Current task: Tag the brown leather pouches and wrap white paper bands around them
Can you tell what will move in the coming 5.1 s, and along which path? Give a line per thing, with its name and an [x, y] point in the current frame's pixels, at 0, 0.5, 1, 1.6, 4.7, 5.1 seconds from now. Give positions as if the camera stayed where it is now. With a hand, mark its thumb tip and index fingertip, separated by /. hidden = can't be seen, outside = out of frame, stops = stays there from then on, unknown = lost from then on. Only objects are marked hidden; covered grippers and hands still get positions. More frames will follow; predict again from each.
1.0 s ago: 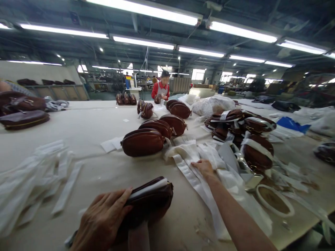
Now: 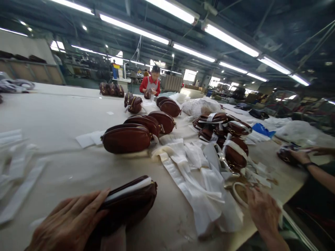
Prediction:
brown oval leather pouch: [119, 207] [115, 209] [110, 212] [108, 219] [124, 219] [125, 219]
white paper band: [192, 178] [192, 178] [181, 173] hidden [109, 220] [110, 212]
left hand: [99, 209]/[108, 190] [99, 209]/[108, 191] [97, 208]/[109, 191] [100, 210]/[105, 201] [124, 182]/[120, 190] [123, 183]/[121, 186]
right hand: [244, 184]/[241, 184] [177, 155]/[181, 157] [178, 150]/[178, 153] [98, 192]/[85, 204] unknown

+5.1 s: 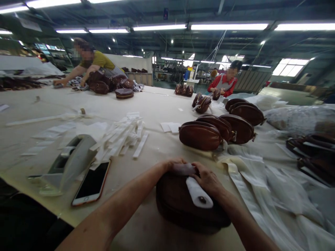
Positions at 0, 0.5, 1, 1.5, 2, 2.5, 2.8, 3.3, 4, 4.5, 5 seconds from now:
white paper band: [196, 190] [198, 194] [195, 204] [192, 206] [192, 205] [189, 205] [188, 204] [190, 211] [189, 211] [189, 216] [189, 217]
left hand: [192, 171]/[189, 173] [191, 176]/[187, 175] [191, 175]/[187, 175] [190, 175]/[188, 175] [190, 175]/[187, 174] [186, 175]/[187, 172] [193, 209]/[198, 194] [186, 222]/[197, 212] [182, 234]/[193, 224] [184, 237]/[194, 231] [185, 238]/[192, 232]
right hand: [192, 173]/[189, 166] [196, 174]/[190, 174] [196, 187]/[185, 181] [195, 193]/[185, 188] [197, 204]/[183, 197] [198, 213]/[183, 211] [193, 214]/[182, 212] [209, 231]/[191, 215] [205, 235]/[194, 221] outside outside

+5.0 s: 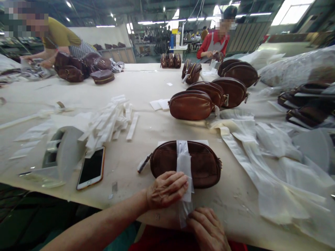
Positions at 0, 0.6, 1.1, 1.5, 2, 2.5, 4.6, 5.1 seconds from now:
white paper band: [185, 177] [185, 178] [185, 170] [184, 163] [184, 160] [184, 160] hidden hidden
right hand: [197, 227]/[188, 224] [200, 230]/[189, 224] [198, 198]/[189, 198] [189, 167]/[185, 171] [188, 166]/[186, 170] [186, 164]/[187, 170] unknown

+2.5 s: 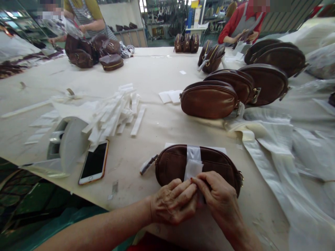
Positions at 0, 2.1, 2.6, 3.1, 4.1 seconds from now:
small piece of clear tape: hidden hidden outside outside [193, 163]

